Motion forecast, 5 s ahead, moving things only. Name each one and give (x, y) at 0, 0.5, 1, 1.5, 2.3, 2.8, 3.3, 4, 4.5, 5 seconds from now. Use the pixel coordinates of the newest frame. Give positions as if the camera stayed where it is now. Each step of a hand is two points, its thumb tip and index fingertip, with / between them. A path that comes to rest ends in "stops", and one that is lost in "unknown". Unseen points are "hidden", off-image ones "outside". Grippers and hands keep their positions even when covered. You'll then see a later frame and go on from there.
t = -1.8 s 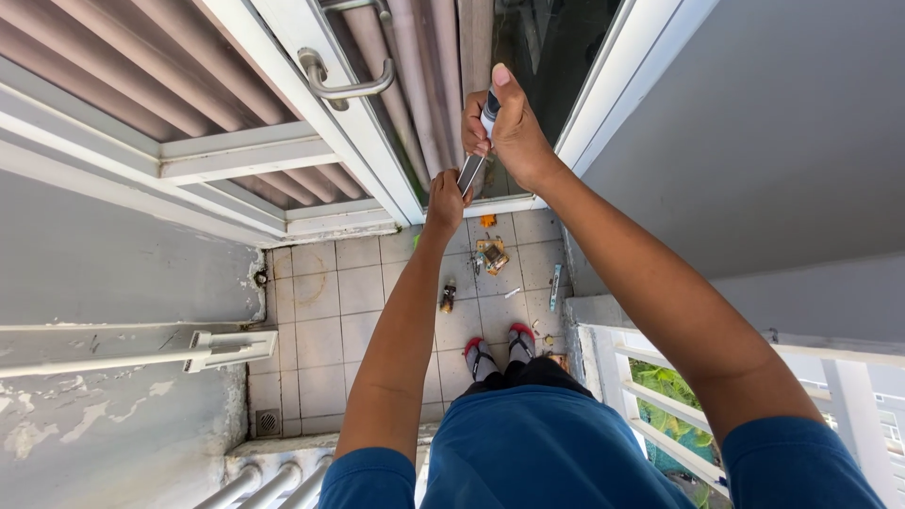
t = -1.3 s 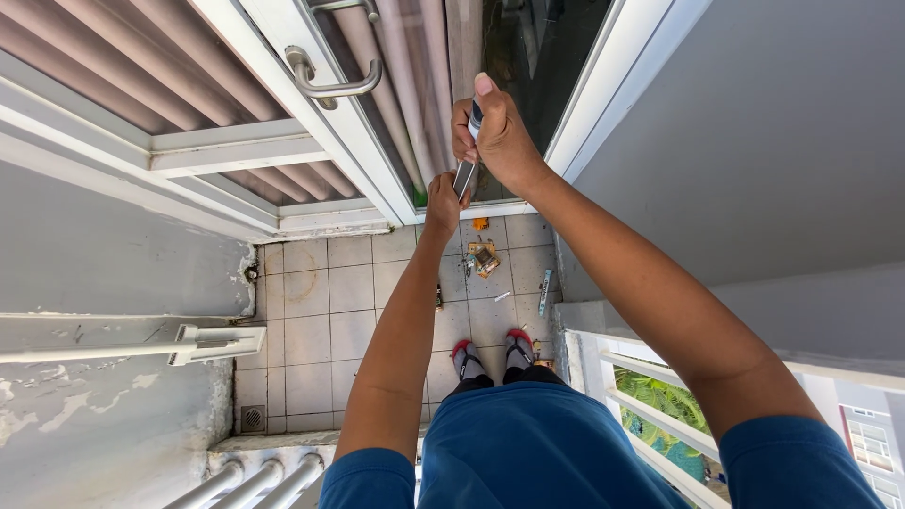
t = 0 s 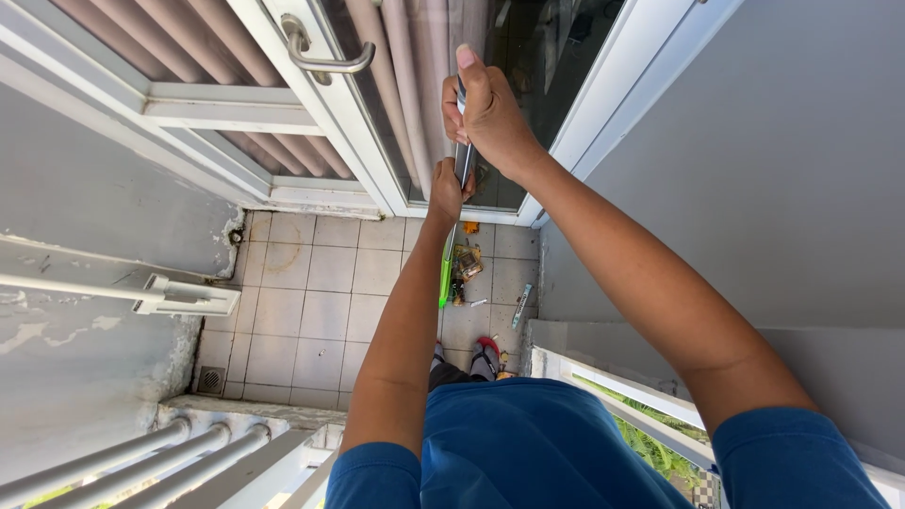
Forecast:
green broom with metal handle: (461, 177) (457, 180) (449, 173) (442, 190) (446, 182) (464, 181) (486, 179) (504, 212) (480, 222) (477, 232)
small dark wrapper: (458, 293) (458, 293) (408, 289) (398, 262) (398, 262) (432, 275) (446, 289) hidden hidden hidden
left hand: (452, 156)/(464, 178) (457, 160)/(462, 178) (458, 170)/(455, 157) (452, 194)/(443, 172) (458, 181)/(454, 172) (475, 175)/(474, 181) (493, 169)/(493, 170) (513, 203)/(504, 183) (479, 194)/(492, 204) (491, 219)/(488, 214)
right hand: (469, 51)/(472, 125) (462, 54)/(466, 129) (486, 47)/(470, 121) (479, 90)/(466, 153) (448, 72)/(452, 142) (470, 67)/(471, 137) (530, 68)/(500, 130) (507, 184)/(547, 222) (463, 195)/(494, 221) (459, 206)/(485, 241)

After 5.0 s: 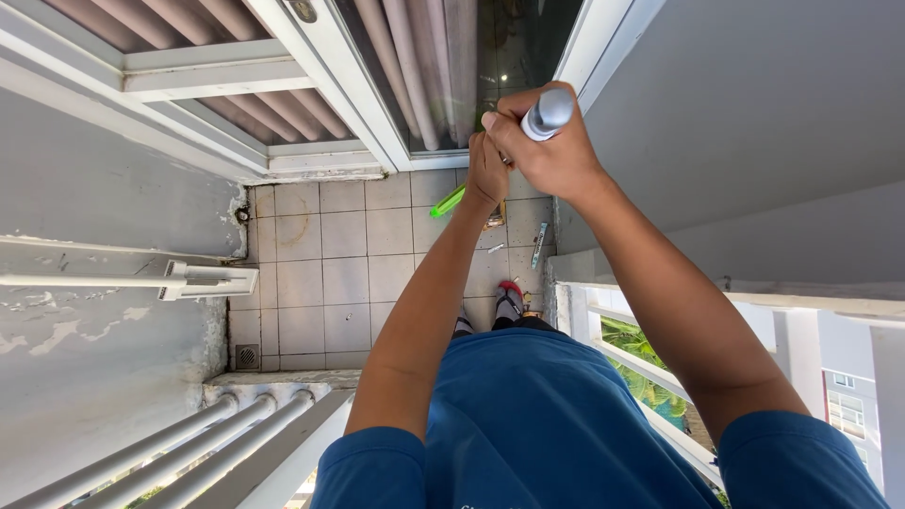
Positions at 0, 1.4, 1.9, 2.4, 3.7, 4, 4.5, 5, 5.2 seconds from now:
green broom with metal handle: (502, 156) (522, 122) (550, 121) (551, 146) (489, 153) (486, 158) (487, 173) (498, 185) (494, 189)
small dark wrapper: hidden (450, 213) hidden hidden (454, 273) stops
left hand: (509, 146)/(505, 141) (499, 96)/(524, 125) (531, 95)/(536, 132) (540, 132)/(539, 157) (460, 103)/(512, 98) (529, 109)/(543, 124) (517, 137)/(493, 165) (538, 151)/(510, 190) (534, 150)/(511, 187)
right hand: (489, 116)/(522, 151) (520, 75)/(548, 103) (556, 64)/(583, 96) (570, 80)/(582, 119) (497, 149)/(499, 160) (480, 168)/(485, 156) (483, 171)/(484, 173) (482, 183)/(484, 181) (475, 192)/(480, 180)

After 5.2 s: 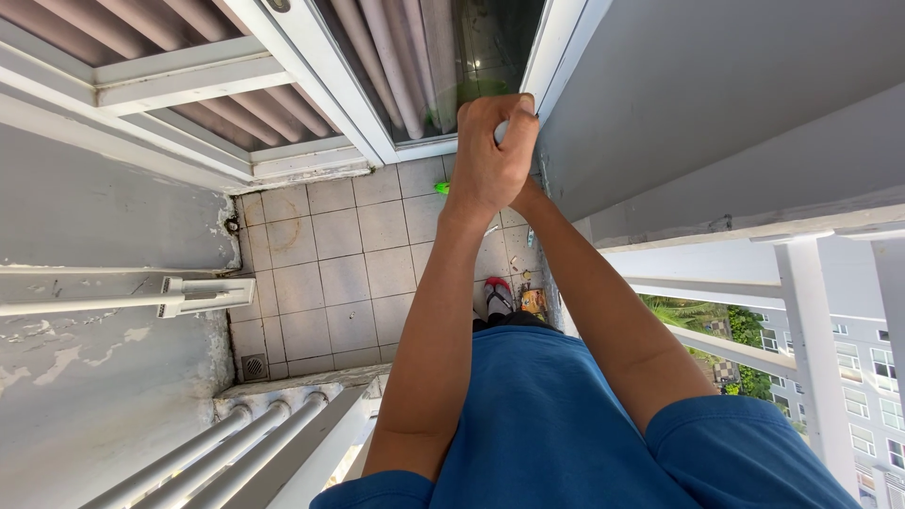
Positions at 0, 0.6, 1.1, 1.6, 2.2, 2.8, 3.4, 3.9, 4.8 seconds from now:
green broom with metal handle: (489, 158) (508, 158) (519, 150) (515, 138) (527, 148) (542, 148) (547, 135) (562, 133) (533, 142)
left hand: (531, 104)/(510, 146) (558, 136)/(536, 178) (564, 130)/(544, 159) (556, 87)/(537, 124) (579, 109)/(558, 147) (592, 128)/(572, 161) (608, 72)/(589, 118) (637, 68)/(613, 116) (588, 103)/(562, 142)
right hand: (468, 169)/(472, 156) (512, 141)/(509, 158) (551, 128)/(541, 152) (496, 133)/(499, 140) (526, 134)/(510, 138) (524, 125)/(518, 134) (528, 127)/(522, 127) (542, 122)/(535, 114) (522, 128)/(511, 134)

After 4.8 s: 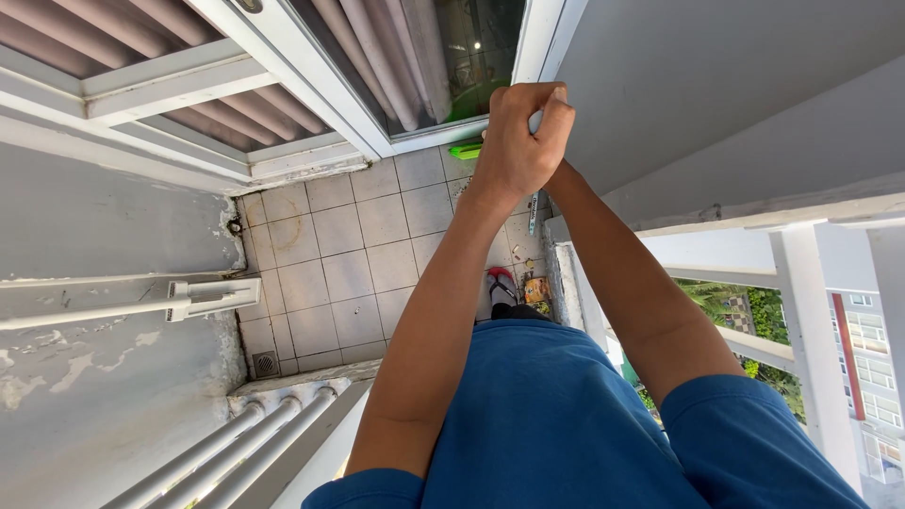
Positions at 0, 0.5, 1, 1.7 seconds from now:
green broom with metal handle: (512, 136) (503, 144) (485, 146) (479, 171)
left hand: (559, 96)/(535, 138) (550, 90)/(528, 137) (524, 88)/(509, 130) (521, 144)/(500, 180)
right hand: (505, 120)/(495, 126) (486, 141)/(490, 138) (468, 164)/(477, 147) (492, 158)/(491, 154)

